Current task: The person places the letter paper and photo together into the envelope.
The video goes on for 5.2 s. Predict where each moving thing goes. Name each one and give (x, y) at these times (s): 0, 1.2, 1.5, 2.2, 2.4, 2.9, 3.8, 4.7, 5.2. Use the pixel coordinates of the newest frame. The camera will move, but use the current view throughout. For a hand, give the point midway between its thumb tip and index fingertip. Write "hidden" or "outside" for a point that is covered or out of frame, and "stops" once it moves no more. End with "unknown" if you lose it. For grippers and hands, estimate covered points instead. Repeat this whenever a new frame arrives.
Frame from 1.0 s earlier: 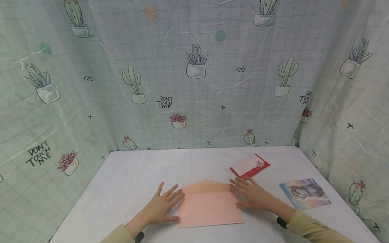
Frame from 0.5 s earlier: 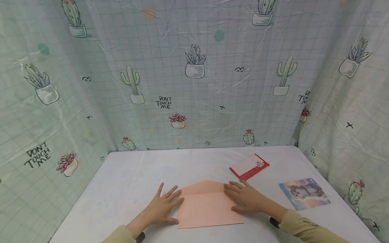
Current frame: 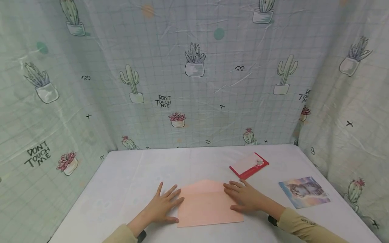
right hand: (226, 201) (227, 200) (228, 201) (247, 192) (255, 190) (274, 183) (298, 181) (300, 187) (301, 188)

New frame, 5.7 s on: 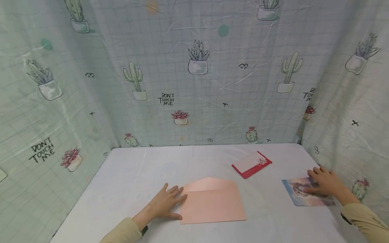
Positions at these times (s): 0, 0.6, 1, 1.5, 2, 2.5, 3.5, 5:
cat photo: (308, 191) (308, 187) (307, 181) (297, 174) (272, 170) (253, 168) (237, 173) (219, 181)
right hand: (307, 185) (307, 176) (309, 164) (304, 157) (286, 155) (268, 155) (250, 158) (228, 167)

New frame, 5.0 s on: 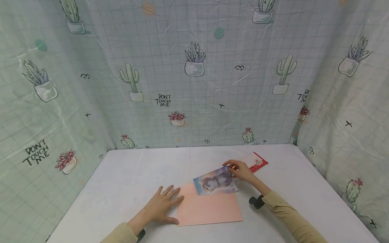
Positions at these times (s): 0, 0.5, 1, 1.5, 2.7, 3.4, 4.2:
cat photo: (216, 182) (212, 184) (208, 186) (207, 190) (208, 192) stops
right hand: (225, 168) (221, 171) (218, 173) (218, 177) (217, 184) stops

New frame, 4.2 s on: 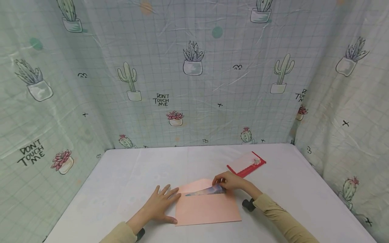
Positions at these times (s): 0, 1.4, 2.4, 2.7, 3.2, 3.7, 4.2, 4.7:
right hand: (216, 186) (217, 194) (213, 195) (217, 191) (235, 181) (246, 170) (250, 158) (247, 154)

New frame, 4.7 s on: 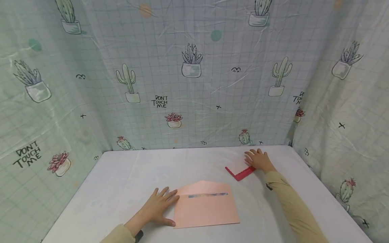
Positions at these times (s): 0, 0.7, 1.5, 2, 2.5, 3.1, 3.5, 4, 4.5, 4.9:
right hand: (245, 157) (242, 161) (243, 162) (248, 158) (252, 162) (254, 160) (257, 160) (259, 157) (260, 159) (263, 158)

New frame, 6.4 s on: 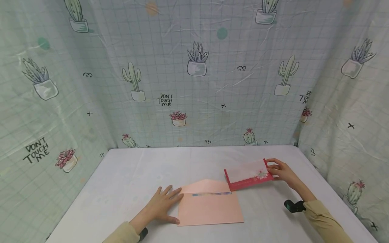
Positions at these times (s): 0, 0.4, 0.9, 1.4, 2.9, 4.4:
red-bordered letter paper: (248, 174) (245, 176) (239, 176) (234, 180) (220, 184) (209, 190)
right hand: (265, 165) (261, 165) (255, 163) (248, 167) (235, 173) (222, 177)

